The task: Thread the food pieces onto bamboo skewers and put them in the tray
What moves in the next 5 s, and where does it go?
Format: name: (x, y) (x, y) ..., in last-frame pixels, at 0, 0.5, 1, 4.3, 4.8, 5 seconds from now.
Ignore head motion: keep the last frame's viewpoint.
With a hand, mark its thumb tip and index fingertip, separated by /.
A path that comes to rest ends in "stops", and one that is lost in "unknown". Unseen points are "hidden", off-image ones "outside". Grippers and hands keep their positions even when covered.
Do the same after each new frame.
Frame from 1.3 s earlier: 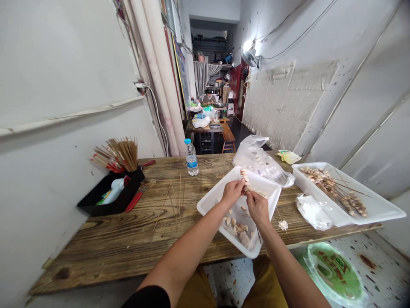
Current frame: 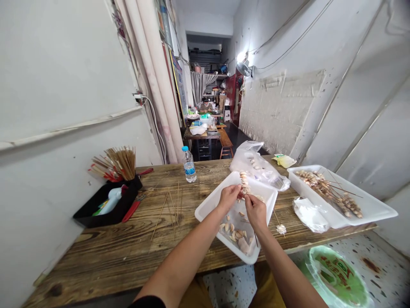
left hand: (242, 184)/(243, 191) (242, 185)/(244, 189) (234, 180)/(235, 182) (224, 189)/(228, 185) (227, 190)/(232, 186) (231, 186)/(233, 185)

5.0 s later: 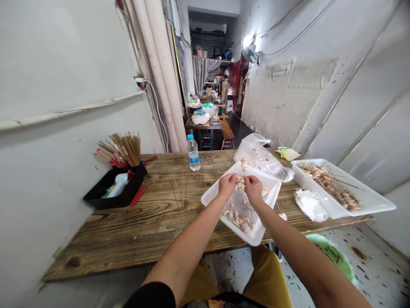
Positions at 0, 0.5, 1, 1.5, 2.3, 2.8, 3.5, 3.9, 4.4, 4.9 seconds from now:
bamboo skewer with garlic cloves: (245, 171) (232, 173) (232, 172) (231, 175) (231, 176) (232, 177) (232, 179) (232, 177) (235, 176) (239, 174)
left hand: (237, 176)/(238, 174) (235, 170)/(233, 173) (233, 167)/(234, 171) (227, 166)/(230, 169) (226, 163)/(228, 169) (226, 163)/(228, 169) (226, 165)/(226, 168) (230, 166)/(230, 169) (230, 165)/(230, 168) (233, 166)/(234, 167)
right hand: (244, 175)/(244, 181) (235, 180)/(232, 184) (236, 180)/(232, 184) (235, 183)/(230, 185) (235, 184)/(230, 187) (236, 183)/(232, 187) (235, 184)/(232, 189) (234, 180)/(230, 185) (237, 182)/(234, 186) (242, 177)/(239, 180)

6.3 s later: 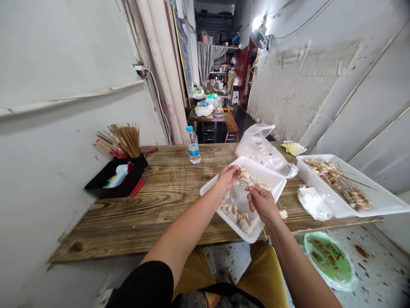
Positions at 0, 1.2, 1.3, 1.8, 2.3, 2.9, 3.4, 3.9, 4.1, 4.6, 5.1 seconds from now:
left hand: (239, 165)/(236, 167) (237, 166)/(235, 166) (237, 166)/(234, 165) (239, 166)/(236, 165) (239, 166)/(236, 166) (239, 166)/(237, 167) (240, 164)/(238, 165) (241, 166)/(239, 169) (243, 169)/(239, 172) (241, 163)/(242, 169) (244, 169)/(246, 173)

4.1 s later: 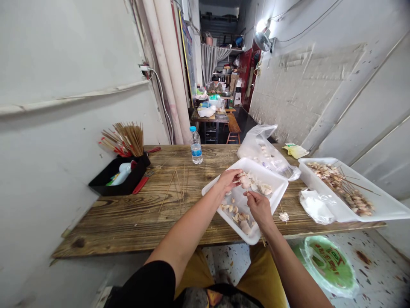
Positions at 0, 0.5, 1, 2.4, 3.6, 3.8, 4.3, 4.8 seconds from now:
bamboo skewer with garlic cloves: (244, 183) (245, 180) (247, 182) hidden (268, 175) (263, 176) (249, 178) (258, 175)
garlic clove: hidden hidden hidden hidden (260, 193) (255, 183) (244, 166) (251, 181)
left hand: (245, 170)/(241, 172) (243, 164)/(244, 170) (246, 170)/(249, 174) (247, 211)/(250, 209) (255, 202)/(256, 200) (256, 184)/(255, 182) (245, 165)/(243, 163) (251, 183)/(250, 180)

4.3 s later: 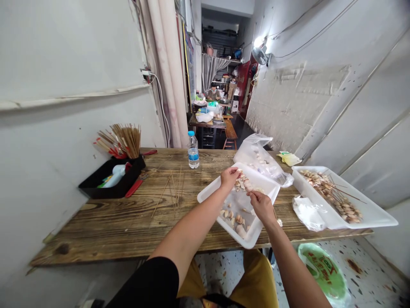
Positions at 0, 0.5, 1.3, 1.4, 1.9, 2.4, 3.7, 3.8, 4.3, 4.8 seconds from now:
bamboo skewer with garlic cloves: (244, 184) (253, 181) (253, 182) (254, 181) (253, 182) (254, 181) (242, 185) stops
garlic clove: (240, 172) (246, 187) hidden hidden hidden hidden hidden hidden hidden hidden
garlic clove: hidden hidden hidden hidden hidden (246, 208) (235, 174) stops
left hand: (241, 170)/(239, 169) (246, 189)/(246, 186) (229, 218)/(233, 213) (229, 220)/(232, 214) (236, 215)/(239, 214) (239, 214)/(241, 211) (238, 174)/(236, 169) (239, 174)/(236, 169) (239, 170)/(239, 173) (240, 172)/(237, 170)

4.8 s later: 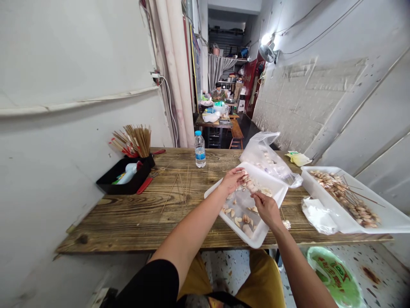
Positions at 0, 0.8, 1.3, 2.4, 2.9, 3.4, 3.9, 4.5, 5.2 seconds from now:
bamboo skewer with garlic cloves: (249, 184) (247, 184) (246, 185) (248, 184) (255, 183) (274, 176) (408, 197) (387, 217) hidden
left hand: (247, 171)/(243, 170) (241, 167)/(240, 170) (241, 168)/(240, 171) (247, 171)/(243, 175) (251, 174)/(251, 175) (252, 179)/(252, 180) (257, 191)/(252, 193) (257, 196)/(249, 200) (236, 179)/(241, 172)
right hand: (256, 196)/(250, 197) (255, 196)/(250, 197) (255, 196)/(249, 198) (257, 194)/(252, 198) (259, 193)/(253, 195) (290, 202)/(281, 201) outside (391, 191)/(387, 196) (307, 164)/(302, 161)

